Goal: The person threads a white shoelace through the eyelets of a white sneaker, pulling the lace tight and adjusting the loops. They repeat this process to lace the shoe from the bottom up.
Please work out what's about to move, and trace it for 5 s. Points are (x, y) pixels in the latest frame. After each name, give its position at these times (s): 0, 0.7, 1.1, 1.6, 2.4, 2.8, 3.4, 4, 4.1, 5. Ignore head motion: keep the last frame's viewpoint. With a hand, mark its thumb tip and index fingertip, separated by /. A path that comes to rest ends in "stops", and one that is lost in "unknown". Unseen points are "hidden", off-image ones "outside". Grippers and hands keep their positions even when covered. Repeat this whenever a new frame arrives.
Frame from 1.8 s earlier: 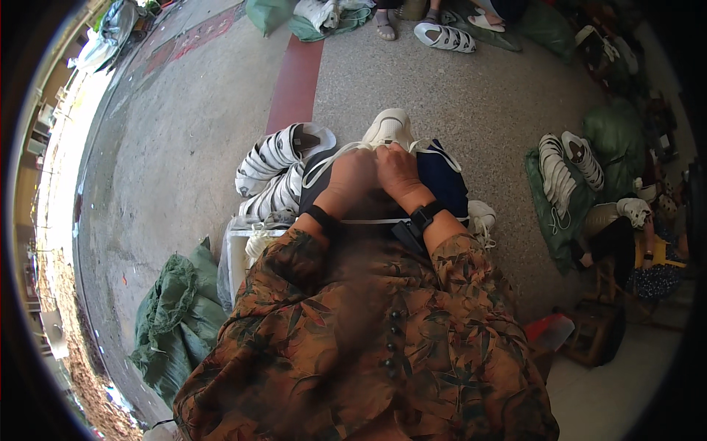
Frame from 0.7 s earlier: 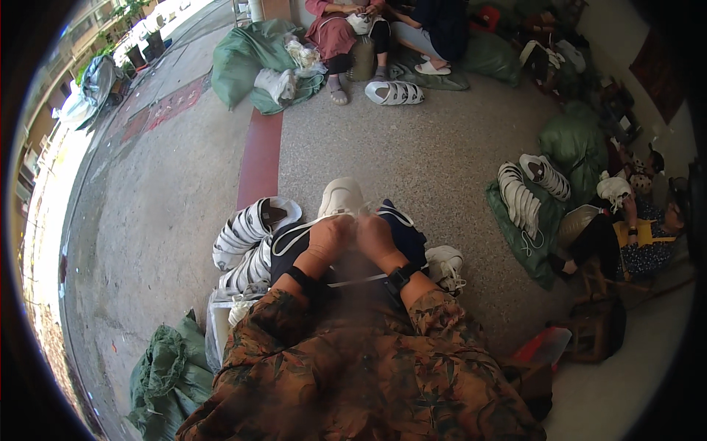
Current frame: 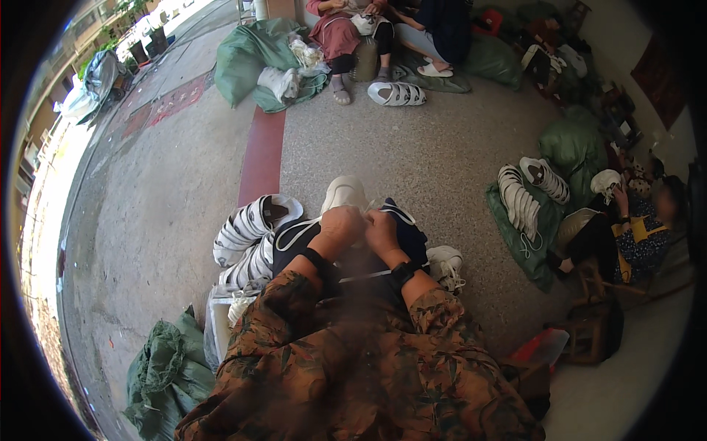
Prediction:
white sneaker: (346, 204) (346, 218) stops
white shoelace: (366, 209) (346, 215) (348, 214) (346, 213) (347, 214) (348, 213) (353, 214) (345, 216) stops
left hand: (360, 222)/(354, 224) (342, 237)/(341, 231) (336, 237)/(334, 236) (336, 229)/(333, 230) (342, 231)/(343, 230) (340, 229)/(340, 227) (346, 225)/(346, 223) (338, 232)/(338, 230) (338, 232)/(340, 229) (342, 228)/(339, 226)
right hand: (365, 219)/(367, 221) (360, 221)/(356, 221) (360, 213)/(359, 217) (357, 214)/(357, 218) (354, 218)/(351, 222) (353, 218)/(353, 223) (363, 212)/(364, 218) (359, 219)/(361, 218) (360, 221)/(362, 222) (354, 226)/(353, 225)

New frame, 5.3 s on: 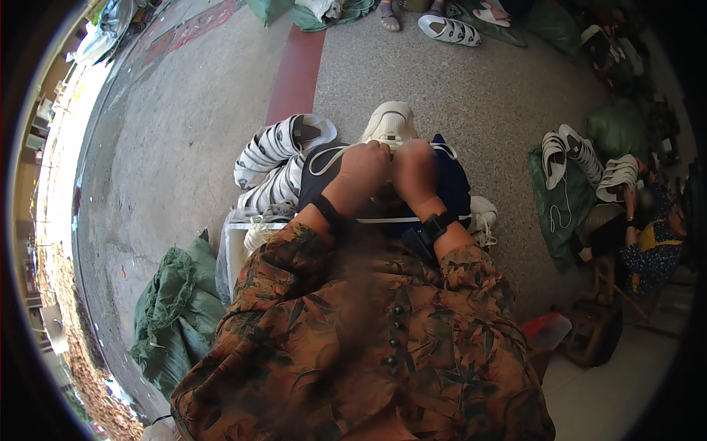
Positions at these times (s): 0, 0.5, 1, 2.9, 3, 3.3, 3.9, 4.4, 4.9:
left hand: (385, 162)/(380, 159) (380, 157)/(377, 156) (380, 159)/(379, 156) (370, 138)/(370, 141) (371, 138)/(371, 141) (376, 143)/(377, 149) (369, 142)/(372, 147) (366, 148)/(366, 147) (368, 141)/(370, 142)
right hand: (399, 159)/(398, 159) (394, 159)/(394, 154) (391, 166)/(394, 157) (407, 149)/(408, 150) (408, 147)/(408, 149) (407, 143)/(409, 146) (412, 134)/(413, 137) (412, 151)/(410, 149) (408, 143)/(407, 149)

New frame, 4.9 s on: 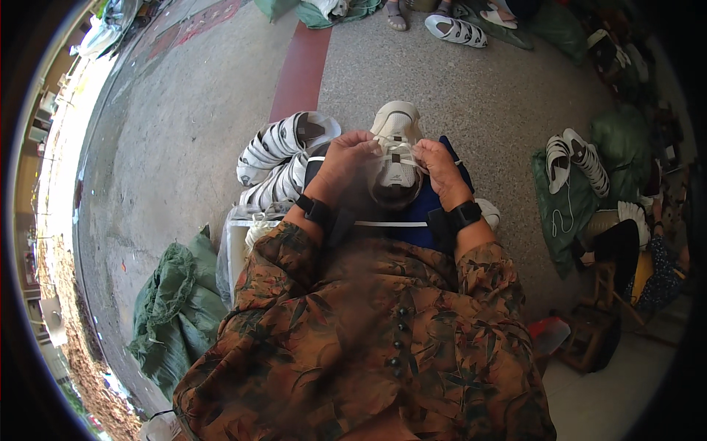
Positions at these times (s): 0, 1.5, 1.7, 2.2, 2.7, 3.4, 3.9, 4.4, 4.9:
left hand: (374, 142)/(376, 143) (384, 157)/(384, 143) (383, 156)/(381, 146) (384, 159)/(378, 153) (381, 152)/(378, 158) (388, 152)/(380, 160) (385, 154)/(380, 155) (378, 150)/(372, 149) (342, 154)/(338, 152)
right hand: (414, 145)/(413, 151) (414, 154)/(415, 151) (409, 148)/(409, 150) (415, 144)/(417, 140) (406, 154)/(408, 153) (416, 136)/(415, 137) (406, 162)/(410, 156) (408, 152)/(416, 154) (415, 163)/(419, 153)

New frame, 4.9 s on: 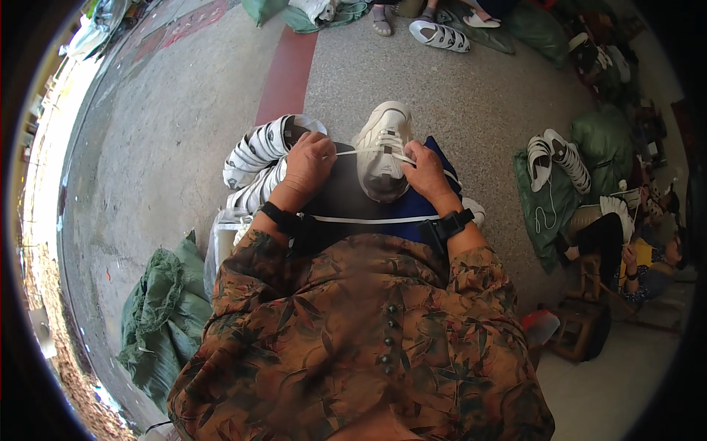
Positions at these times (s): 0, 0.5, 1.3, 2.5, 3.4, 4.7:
left hand: (334, 153)/(331, 151) (372, 157)/(363, 154) (376, 153)/(370, 157) (348, 141)/(345, 143) (295, 165)/(294, 165) (366, 147)/(367, 151)
right hand: (405, 162)/(408, 152) (415, 158)/(416, 162) (397, 151)/(395, 147) (401, 152)/(405, 152) (464, 176)/(465, 177) (409, 151)/(413, 157)

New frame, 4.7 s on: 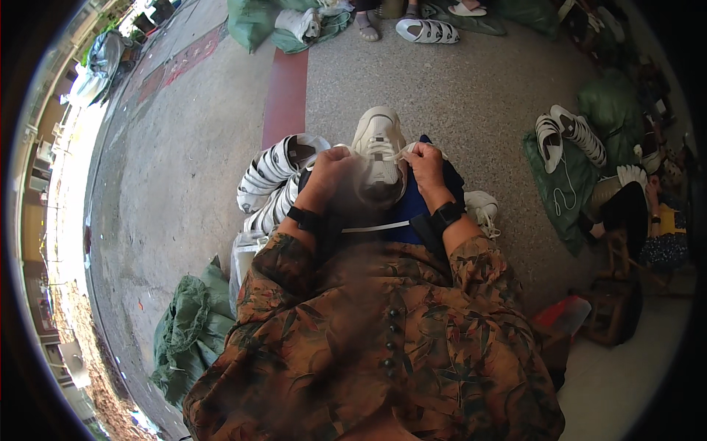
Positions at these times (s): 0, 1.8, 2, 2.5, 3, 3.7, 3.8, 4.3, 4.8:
white shoelace: (380, 151) (378, 147) (378, 149) (377, 147) (373, 146) (388, 154) (389, 151) (392, 153) (394, 155)
left hand: (357, 157)/(359, 161) (363, 159)/(359, 160) (364, 158)/(358, 160) (365, 157)/(359, 160) (369, 169)/(364, 167) (388, 172)/(383, 170) (392, 173)/(387, 172) (384, 158)/(382, 157) (388, 160)/(384, 160)
right hand: (403, 153)/(407, 158) (379, 171)/(375, 161) (383, 170)/(377, 160) (381, 167)/(374, 158) (374, 163)/(375, 162) (426, 154)/(430, 156) (419, 152)/(423, 154) (417, 158)/(421, 162) (418, 189)/(423, 191)

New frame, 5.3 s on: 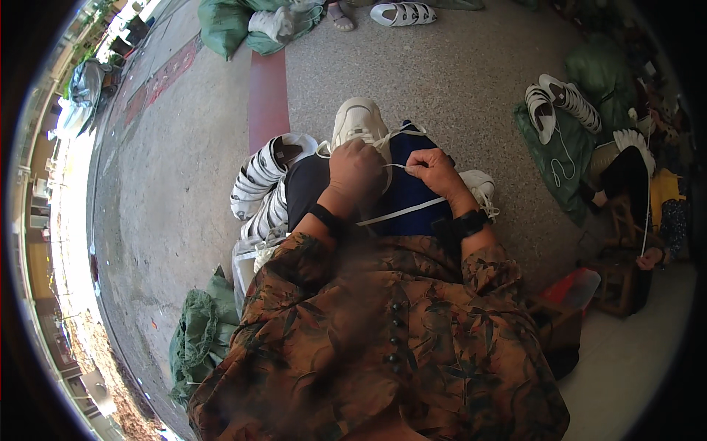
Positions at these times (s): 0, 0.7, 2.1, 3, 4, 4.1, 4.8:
white shoelace: (376, 142) (365, 150) (367, 152) (362, 149) stops
left hand: (378, 160)/(375, 160) (327, 159)/(327, 157) (309, 171)/(307, 172) (306, 185)/(306, 189) (342, 161)/(342, 159) (342, 160)/(341, 161) (342, 161)/(338, 166)
right hand: (408, 170)/(413, 173) (427, 145)/(431, 154) (487, 159)/(489, 162) (391, 153)/(396, 155) (383, 160)/(388, 158) (385, 160)/(389, 159) (360, 169)/(353, 167)

